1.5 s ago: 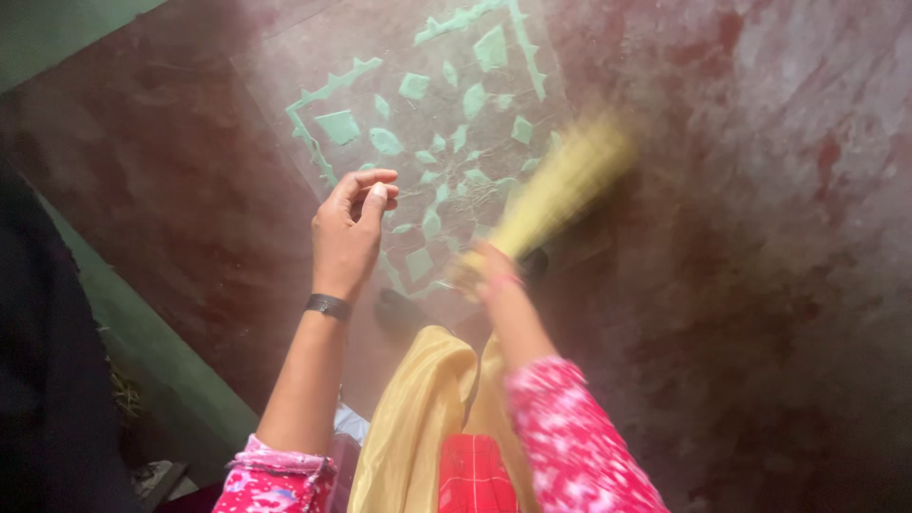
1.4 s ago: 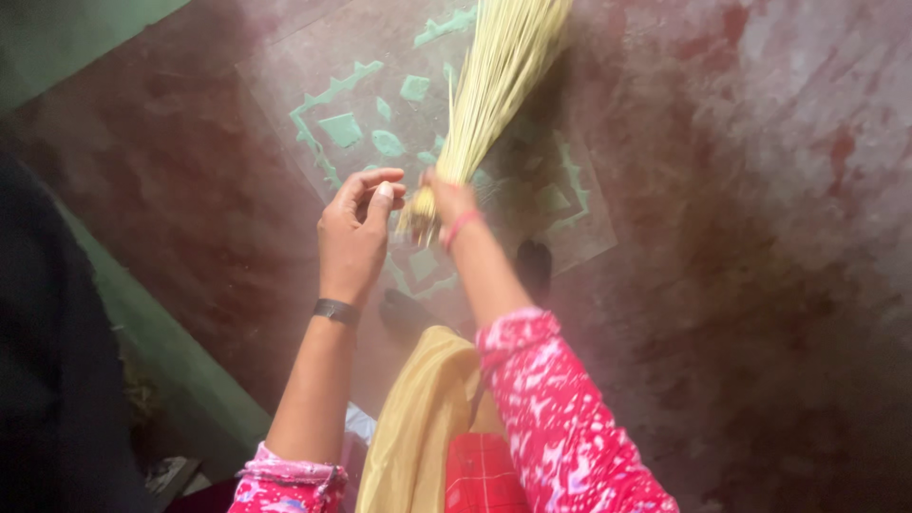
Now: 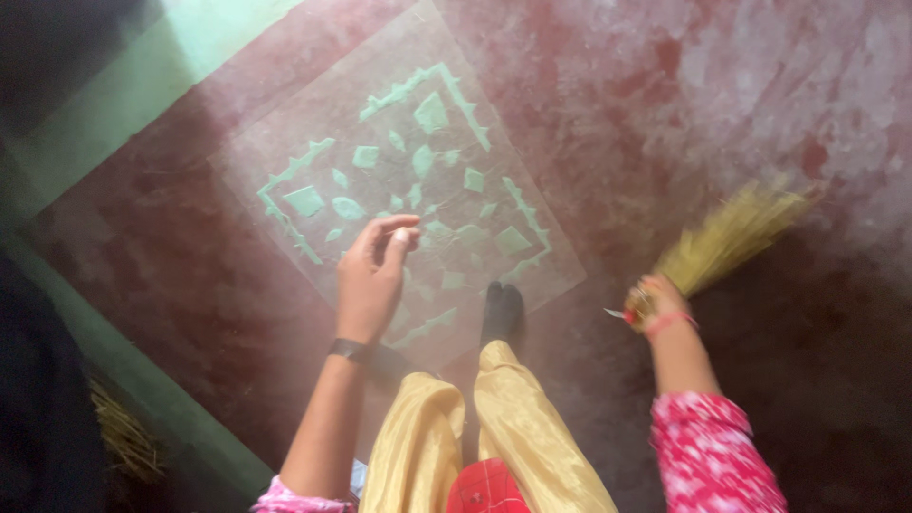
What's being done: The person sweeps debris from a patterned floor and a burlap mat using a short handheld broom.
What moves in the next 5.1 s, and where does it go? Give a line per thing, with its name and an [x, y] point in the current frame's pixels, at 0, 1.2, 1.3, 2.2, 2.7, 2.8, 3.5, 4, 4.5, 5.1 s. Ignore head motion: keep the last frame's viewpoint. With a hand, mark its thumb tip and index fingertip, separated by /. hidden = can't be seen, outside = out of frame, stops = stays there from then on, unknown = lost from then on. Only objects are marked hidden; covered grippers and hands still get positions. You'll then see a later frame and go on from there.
short straw hand broom with red band: [705, 254] [518, 61] [533, 39] outside outside outside outside outside outside outside
left hand: [403, 233]/[413, 220] [565, 91]/[568, 86] [588, 70]/[592, 66] outside outside outside outside outside outside outside
right hand: [635, 267]/[634, 275] [508, 159]/[519, 152] [525, 143]/[540, 129] [650, 57]/[676, 61] outside outside outside outside outside outside

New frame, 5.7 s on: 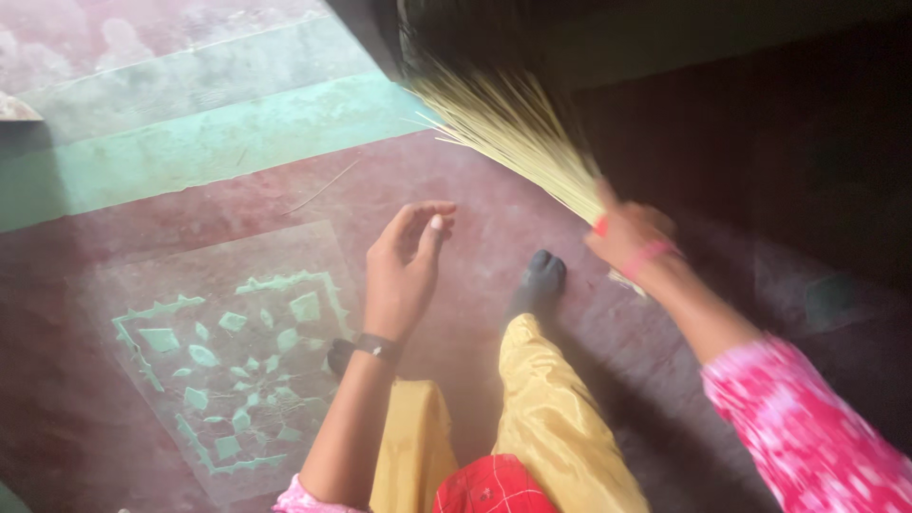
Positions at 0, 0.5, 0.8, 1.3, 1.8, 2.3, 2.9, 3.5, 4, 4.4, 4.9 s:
short straw hand broom with red band: [527, 150] [491, 180] [524, 229] [274, 235] [421, 288] [367, 274] [275, 268] [184, 232] [179, 196] [113, 334] [107, 108]
left hand: [438, 220]/[447, 208] [279, 271]/[292, 255] [182, 316]/[198, 297] [109, 363]/[126, 342] [86, 379]/[102, 353] [104, 396]/[119, 369] [111, 424]/[121, 400] [22, 455]/[44, 427] outside outside outside
right hand: [595, 234]/[605, 172] [514, 265]/[536, 217] [484, 336]/[535, 310] [266, 358]/[306, 310] [515, 264]/[478, 242] [474, 262]/[436, 240] [401, 258]/[370, 237] [313, 275]/[291, 234] [272, 252]/[282, 219] [218, 344]/[211, 322] [227, 195]/[239, 156]

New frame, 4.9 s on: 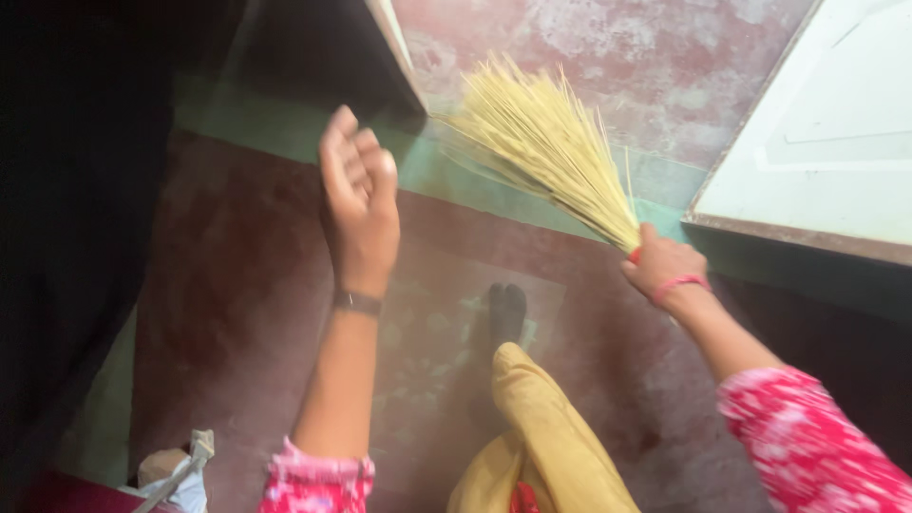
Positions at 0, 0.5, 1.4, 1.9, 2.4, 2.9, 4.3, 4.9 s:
short straw hand broom with red band: [563, 168] [381, 276] [302, 120] [354, 133] [333, 178] [584, 179] [670, 174] [814, 169]
left hand: [384, 160]/[355, 120] [361, 166]/[333, 140] [163, 135]/[159, 116] [161, 101]/[163, 84] [200, 140]/[208, 124] [479, 123]/[490, 91] [518, 144]/[517, 114] [653, 123]/[658, 91]
right hand: [623, 268]/[641, 247] [465, 325]/[470, 300] [316, 170]/[321, 172] [375, 197]/[366, 218] [367, 250]/[379, 274] [579, 285]/[579, 294] [581, 181]/[575, 189] [754, 254]/[793, 248]

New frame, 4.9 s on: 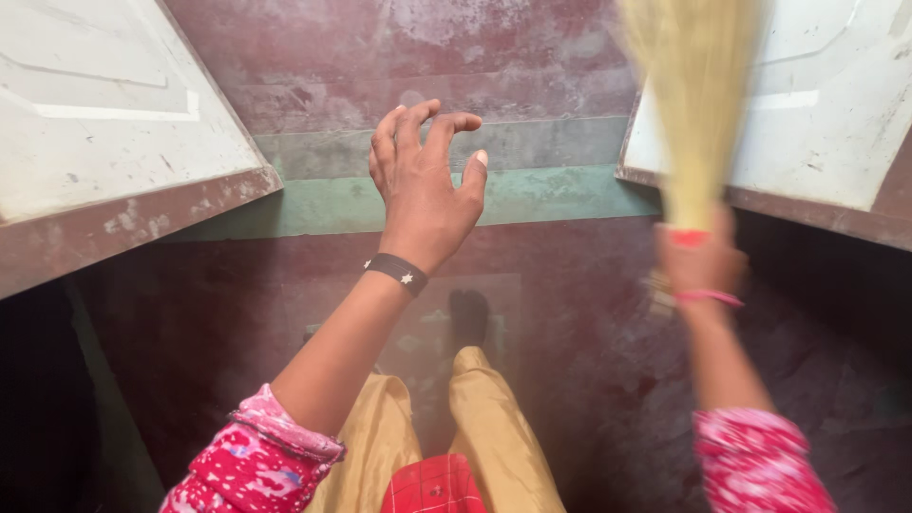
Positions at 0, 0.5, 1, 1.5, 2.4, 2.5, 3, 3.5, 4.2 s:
short straw hand broom with red band: [695, 121] [761, 146] [525, 118] [630, 39] outside outside outside [459, 2] [391, 19]
left hand: [479, 167]/[472, 133] [544, 183]/[545, 153] [520, 189]/[523, 161] [468, 74]/[467, 40] outside outside outside outside outside
right hand: [658, 228]/[697, 208] [721, 229]/[752, 235] [495, 197]/[482, 197] [584, 95]/[586, 104] outside outside outside/[503, 12] outside outside

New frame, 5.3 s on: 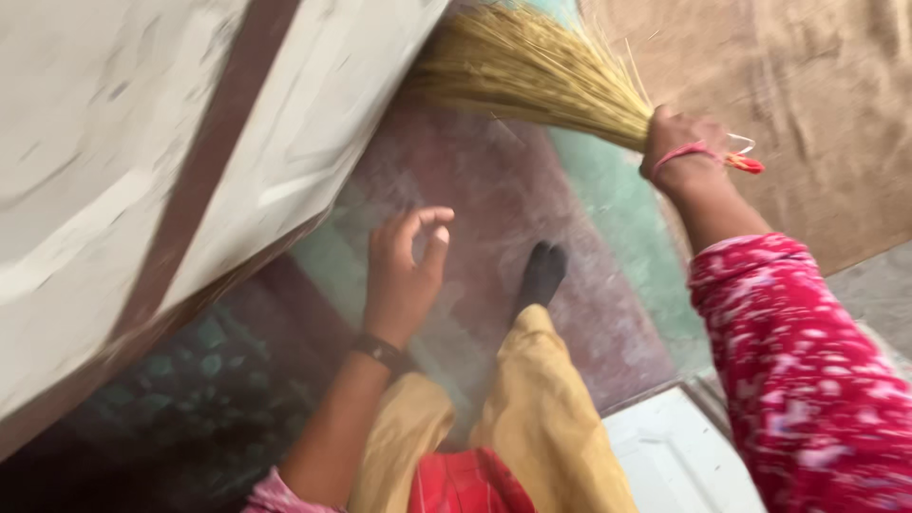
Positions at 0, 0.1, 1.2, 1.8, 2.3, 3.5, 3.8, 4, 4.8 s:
short straw hand broom with red band: [570, 88] [611, 61] [578, 136] [796, 27] outside [867, 89] [825, 235] [675, 171] [615, 163]
left hand: [447, 239]/[452, 222] [509, 225]/[514, 207] [621, 107]/[638, 96] [726, 147]/[717, 73] [728, 155]/[701, 116] [727, 231]/[724, 150] [665, 254]/[662, 175] [640, 226]/[645, 152] [730, 42]/[720, 3]
right hand: [658, 149]/[664, 132] [689, 142]/[694, 127] [523, 151]/[505, 159] [698, 115]/[667, 117] [867, 3]/[824, 11] [768, 181]/[712, 146] [717, 274]/[705, 276] [640, 221]/[630, 226] [699, 180]/[695, 172]

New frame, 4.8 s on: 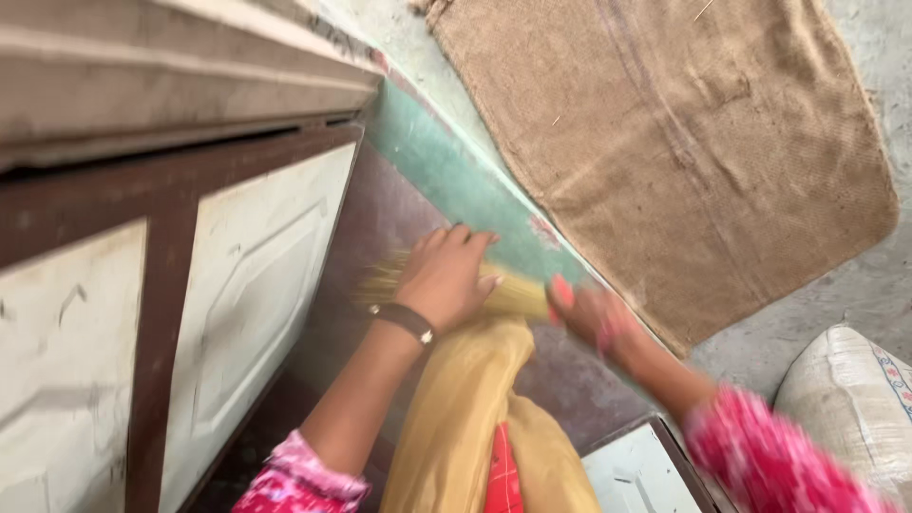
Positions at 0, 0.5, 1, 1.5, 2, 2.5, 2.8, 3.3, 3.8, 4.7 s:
short straw hand broom with red band: [496, 291] [730, 104] [515, 96] [561, 80] [754, 140] [618, 53] outside outside outside outside
left hand: [502, 272]/[497, 231] [504, 207]/[503, 166] [502, 209]/[494, 158] [502, 173]/[498, 133] [558, 125]/[551, 78] [707, 70]/[693, 36] [794, 22]/outside [790, 40]/[774, 7] [761, 47]/[743, 13] [680, 82]/[661, 52]
right hand: [565, 301]/[568, 285] [673, 185]/[698, 180] [520, 185]/[522, 183] [548, 113]/[547, 126] [686, 149]/[686, 160] [687, 109]/[697, 85] [794, 123]/[810, 137] outside [716, 15]/[709, 29] outside

